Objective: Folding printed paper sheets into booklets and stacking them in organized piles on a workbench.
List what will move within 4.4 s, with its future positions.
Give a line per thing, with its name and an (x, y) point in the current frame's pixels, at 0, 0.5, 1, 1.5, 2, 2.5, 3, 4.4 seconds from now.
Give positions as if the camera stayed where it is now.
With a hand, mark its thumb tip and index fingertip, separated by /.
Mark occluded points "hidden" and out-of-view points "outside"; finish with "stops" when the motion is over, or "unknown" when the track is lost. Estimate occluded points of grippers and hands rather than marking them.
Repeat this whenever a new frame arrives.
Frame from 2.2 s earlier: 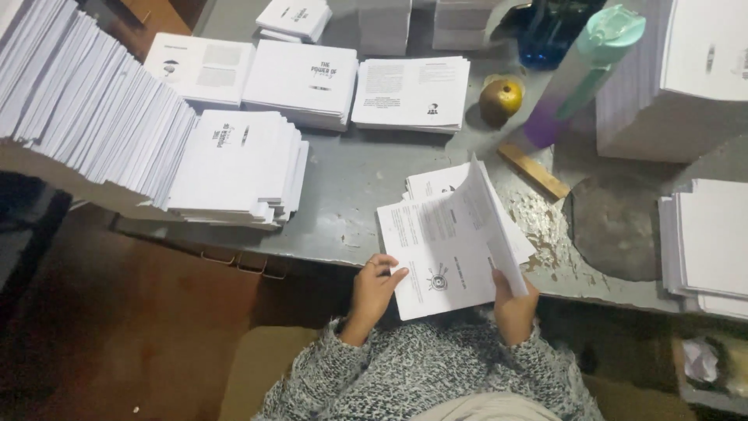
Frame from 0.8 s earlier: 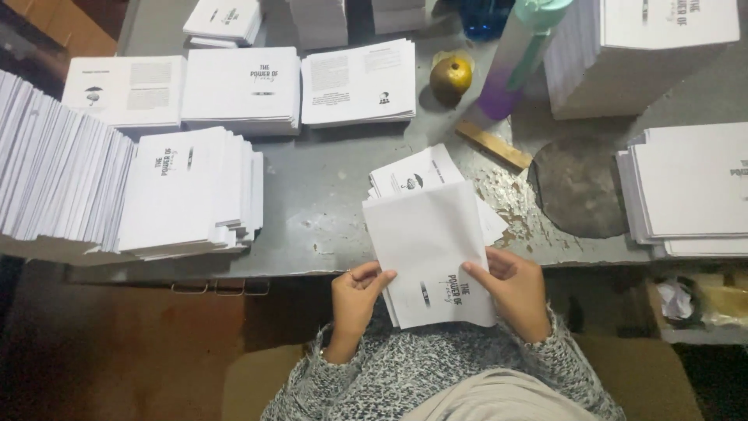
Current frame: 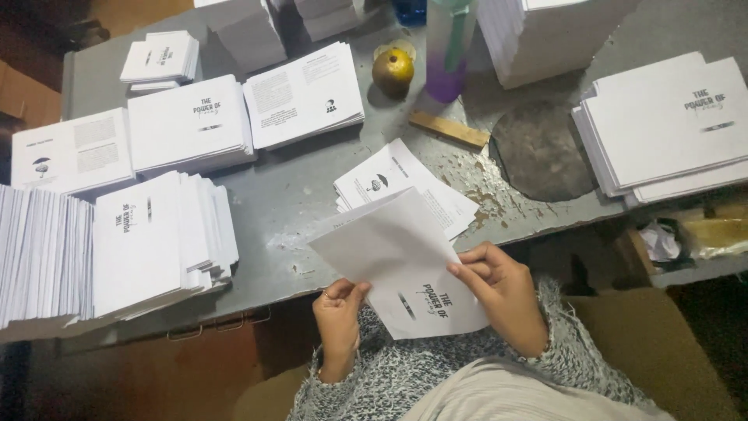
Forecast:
folded title-page sheet: (400, 267) (401, 279) (398, 279) (400, 273) (400, 264) (399, 238) (394, 224) (375, 210)
left hand: (366, 283)/(361, 290) (367, 286)/(365, 287) (366, 287)/(364, 291) (362, 282)/(353, 278) (364, 275)/(353, 274) (364, 245)/(352, 239) (359, 237)/(346, 231) (412, 220)/(413, 207)
right hand: (452, 270)/(457, 269) (457, 287)/(450, 287) (459, 285)/(455, 286) (455, 276)/(451, 269) (451, 258)/(449, 251) (440, 226)/(440, 223) (433, 215)/(435, 208) (429, 190)/(431, 188)

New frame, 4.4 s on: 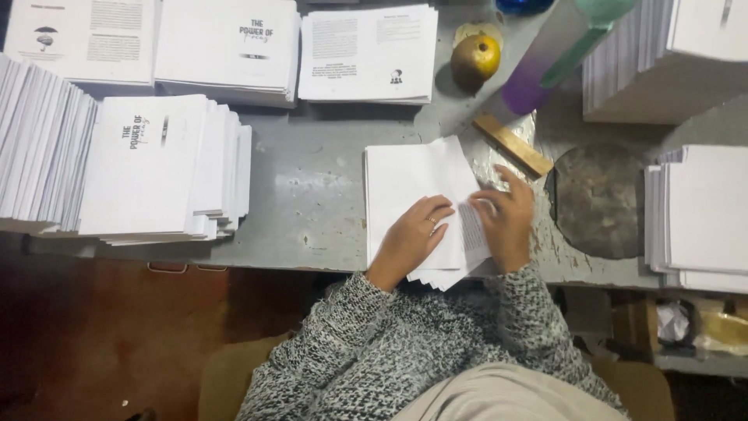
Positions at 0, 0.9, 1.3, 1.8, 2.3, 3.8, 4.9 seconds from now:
folded title-page sheet: (409, 201) (409, 200) (408, 200) (410, 199) (414, 200) (457, 255) (433, 253)
bundle of folded printed pages: (450, 213) (450, 213) (450, 213) (450, 213) (450, 213) (458, 247) (431, 255)
wooden creasing block: (513, 145) (509, 135) (467, 207) (469, 204) (485, 133) (496, 143) (496, 143)
left hand: (446, 224)/(452, 210) (447, 228)/(447, 204) (440, 226)/(436, 192) (437, 221)/(437, 187) (438, 222)/(444, 195) (417, 260)/(404, 220) (415, 272)/(407, 263)
right hand: (472, 197)/(475, 196) (502, 154)/(528, 124) (485, 216)/(473, 195) (488, 214)/(471, 196) (477, 145)/(480, 122) (496, 258)/(500, 222) (473, 260)/(481, 238)

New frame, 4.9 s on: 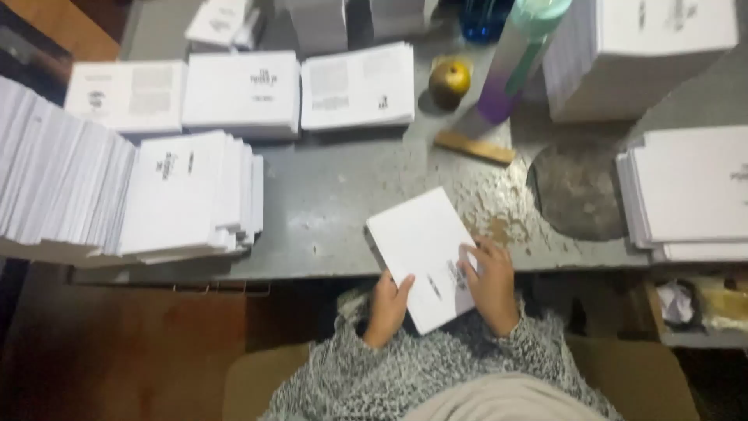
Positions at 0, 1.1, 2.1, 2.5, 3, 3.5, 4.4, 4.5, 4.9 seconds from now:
folded title-page sheet: (427, 257) (567, 227) (531, 257) (429, 258) (521, 237) (430, 257) (426, 256) (428, 250) (438, 242)
bundle of folded printed pages: (424, 258) (434, 256) (435, 260) (427, 260) (428, 258) (428, 260) (424, 258) (427, 249) (438, 239)
left hand: (411, 276)/(404, 270) (401, 268)/(403, 269) (404, 275)/(405, 268) (402, 279)/(404, 279) (404, 270)/(406, 270) (398, 280)/(401, 273) (404, 271)/(395, 261) (400, 273)/(398, 269) (404, 261)/(400, 235)
right hand: (463, 260)/(468, 239) (501, 235)/(495, 234) (530, 266)/(509, 237) (464, 257)/(475, 247) (538, 238)/(545, 207) (466, 258)/(476, 248) (471, 253)/(475, 233) (473, 250)/(474, 229) (496, 246)/(485, 218)

